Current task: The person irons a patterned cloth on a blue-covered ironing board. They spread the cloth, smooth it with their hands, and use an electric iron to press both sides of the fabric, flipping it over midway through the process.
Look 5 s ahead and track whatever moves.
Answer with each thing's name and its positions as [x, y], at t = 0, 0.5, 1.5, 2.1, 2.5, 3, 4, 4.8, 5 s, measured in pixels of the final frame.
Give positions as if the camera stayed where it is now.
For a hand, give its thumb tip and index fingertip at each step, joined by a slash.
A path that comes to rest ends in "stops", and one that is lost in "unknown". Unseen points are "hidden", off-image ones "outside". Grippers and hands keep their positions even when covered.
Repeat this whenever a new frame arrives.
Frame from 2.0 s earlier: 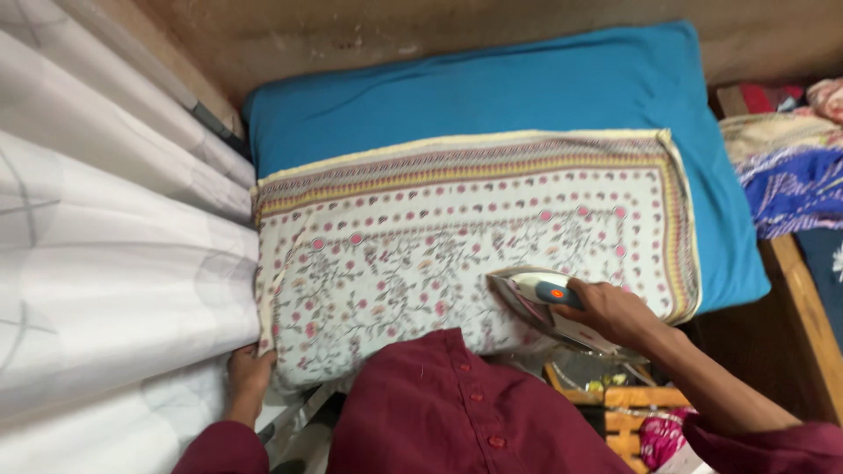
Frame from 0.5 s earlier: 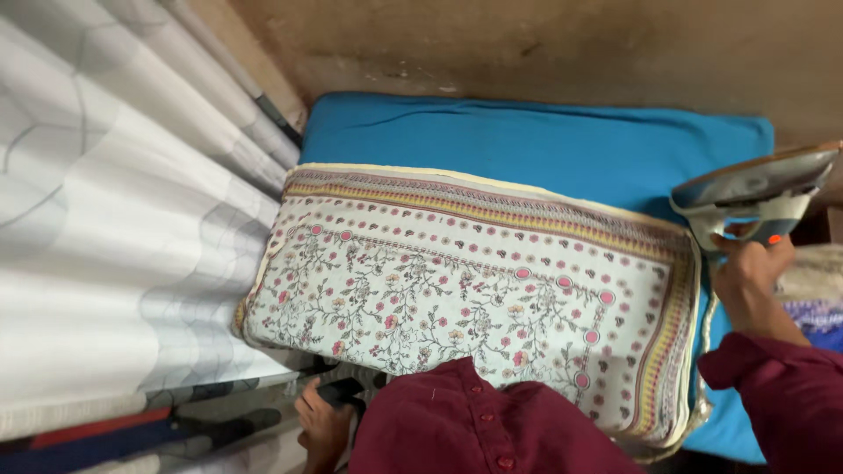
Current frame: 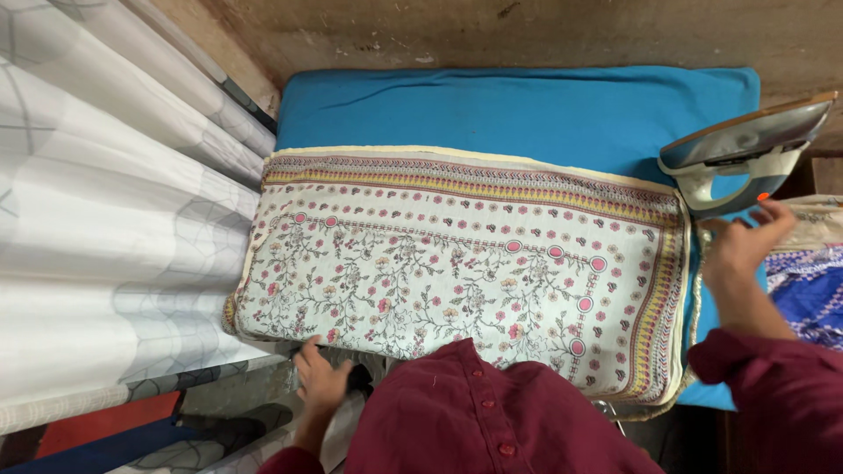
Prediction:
cream floral patterned cloth: [461, 267] [456, 265] [423, 263] [412, 261] [418, 265] [420, 265] [407, 258] [442, 230] [440, 233]
left hand: [350, 363]/[316, 337] [320, 312]/[295, 293] [254, 293]/[232, 294] [252, 290]/[257, 299] [255, 294]/[260, 310] [243, 318]/[243, 317] [209, 203]/[213, 175] [307, 207]/[261, 188] [297, 266]/[252, 255]
right hand: [717, 219]/[760, 205] [638, 281]/[688, 266] [594, 325]/[629, 326] [556, 323]/[550, 325] [587, 296]/[582, 297] [591, 290]/[584, 290] [618, 227]/[607, 204] [585, 248]/[605, 251] [564, 298]/[606, 292]

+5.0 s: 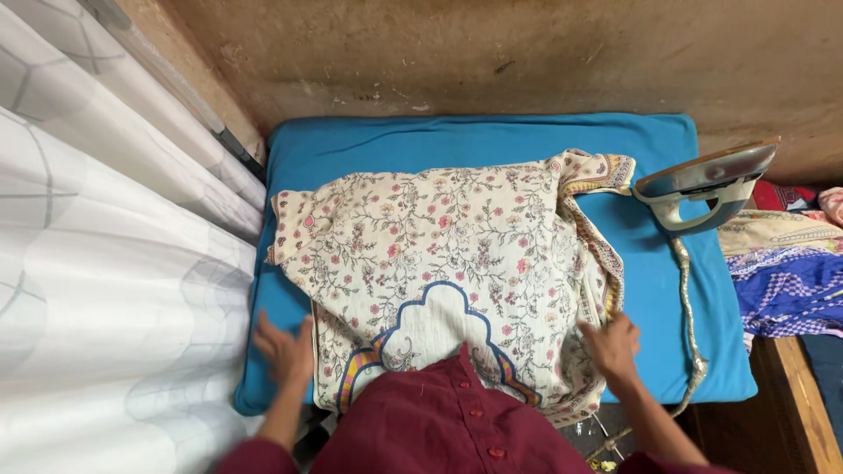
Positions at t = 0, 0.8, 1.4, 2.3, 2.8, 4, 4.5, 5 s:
left hand: [311, 319]/[259, 311] [283, 390]/[277, 387] [260, 370]/[227, 364] [294, 289]/[262, 269] [307, 254]/[285, 217] [359, 197]/[349, 192] [351, 192]/[330, 163] [289, 275]/[270, 271]
right hand: [579, 325]/[615, 315] [633, 363]/[640, 368] [614, 321]/[620, 305] [595, 215]/[611, 212] [541, 225]/[563, 184] [517, 184]/[518, 185] [535, 197]/[538, 156] [581, 275]/[588, 240]

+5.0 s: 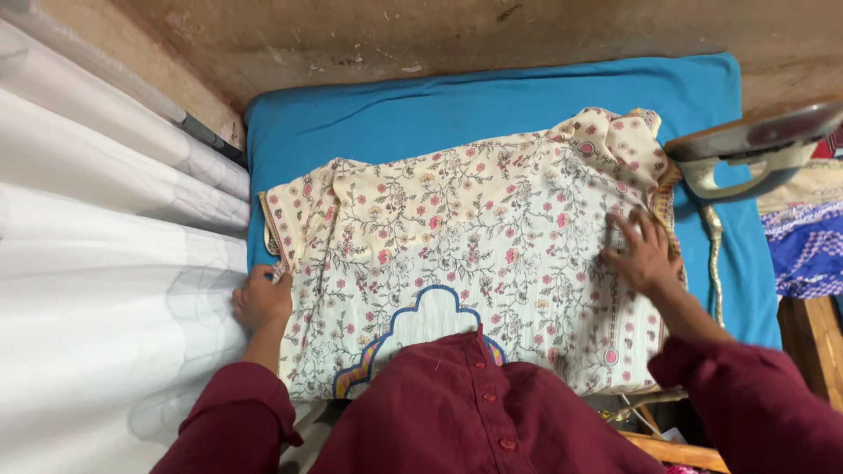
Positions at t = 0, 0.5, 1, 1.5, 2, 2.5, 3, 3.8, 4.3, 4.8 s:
white and blue electric iron: [750, 150] [750, 150] [750, 150] [750, 150] [750, 150] [750, 150] [750, 150] [750, 150] [728, 144] [769, 201]
left hand: [291, 277]/[271, 272] [285, 282]/[235, 283] [295, 387]/[284, 394] [269, 388]/[259, 393] [322, 379]/[302, 354] [347, 369]/[317, 338] [357, 403]/[316, 389] [414, 351]/[385, 319] [462, 348]/[448, 306] [446, 352]/[456, 315]
right hand: [604, 258]/[612, 218] [637, 294]/[660, 275] [665, 340]/[672, 331] [687, 347]/[703, 351] [603, 329]/[606, 304] [648, 296]/[669, 262] [640, 353]/[674, 310] [674, 240]/[708, 220] [709, 179]/[722, 158] [786, 223]/[783, 229]

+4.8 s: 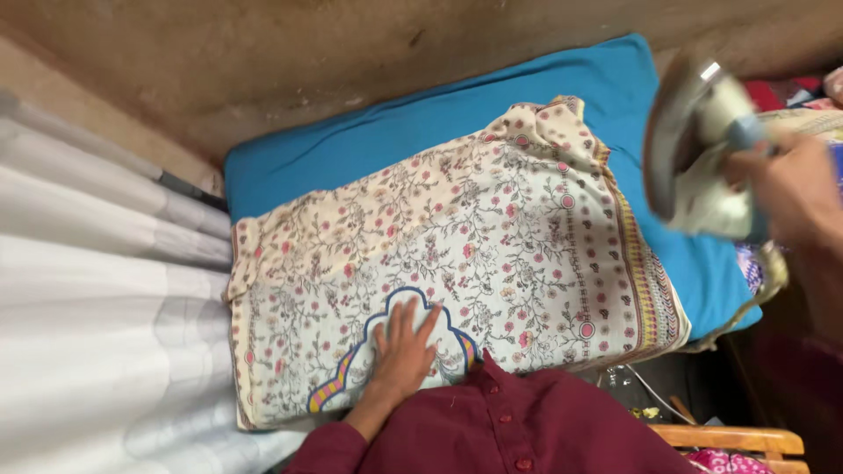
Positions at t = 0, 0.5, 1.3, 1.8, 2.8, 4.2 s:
white and blue electric iron: [705, 151] [577, 306] [592, 282] [612, 259] [648, 222] [648, 241]
left hand: [432, 347]/[437, 310] [392, 374]/[398, 336] [346, 349]/[329, 322] [326, 343]/[307, 322] [377, 359]/[348, 341] [416, 327]/[393, 298]
right hand: [735, 171]/[735, 178] [584, 285]/[595, 294] [600, 260]/[608, 269] [616, 225]/[628, 245] [635, 199]/[648, 221] [632, 214]/[641, 231]

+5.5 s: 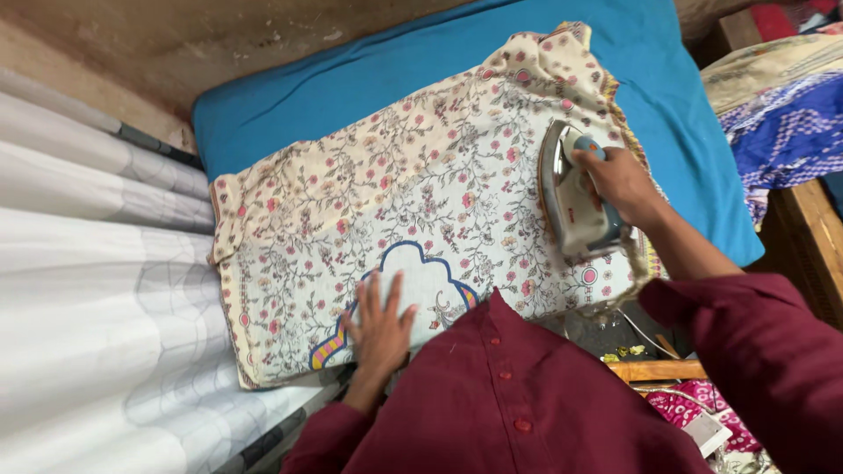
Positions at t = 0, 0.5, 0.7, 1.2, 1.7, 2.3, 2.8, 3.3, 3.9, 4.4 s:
white and blue electric iron: [581, 194] [611, 219] [603, 180] [559, 239] [518, 227] [518, 219] [518, 217] [517, 212] [511, 183] [495, 227]
left hand: [412, 308]/[394, 275] [332, 343]/[299, 325] [380, 308]/[353, 278] [402, 222]/[385, 188] [332, 141]/[326, 146] [354, 132]/[347, 125] [344, 134]/[334, 114] [321, 138]/[296, 101] [292, 206]/[270, 177] [294, 259]/[272, 233]
right hand: [576, 157]/[585, 181] [610, 189]/[624, 200] [606, 143]/[613, 161] [547, 223]/[562, 237] [509, 204]/[519, 219] [510, 199]/[524, 216] [513, 195]/[523, 211] [513, 185]/[524, 205] [509, 151]/[521, 172] [483, 207]/[505, 218]

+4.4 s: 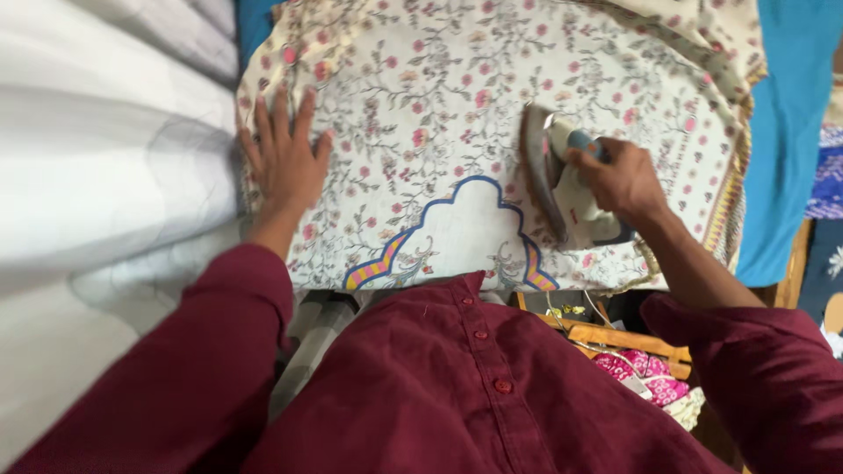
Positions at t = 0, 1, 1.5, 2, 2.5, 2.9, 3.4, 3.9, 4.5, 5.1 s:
white and blue electric iron: [573, 179] [480, 152] [464, 138] [465, 141] [462, 139] [461, 138] [427, 104] [422, 200] [633, 183] [611, 234]
cream floral patterned cloth: [485, 138] [473, 138] [468, 136] [463, 134] [458, 131] [453, 121] [465, 133] [458, 138] [465, 140] [452, 135]
left hand: [329, 137]/[310, 95] [236, 42]/[245, 53] unknown
right hand: [573, 153]/[587, 173] [472, 124]/[486, 148] [457, 107]/[473, 132] [458, 109]/[474, 135] [454, 107]/[471, 134] [446, 114]/[464, 127] [417, 63]/[436, 84] [402, 191]/[429, 181] [649, 157]/[657, 176] [615, 214]/[624, 216]

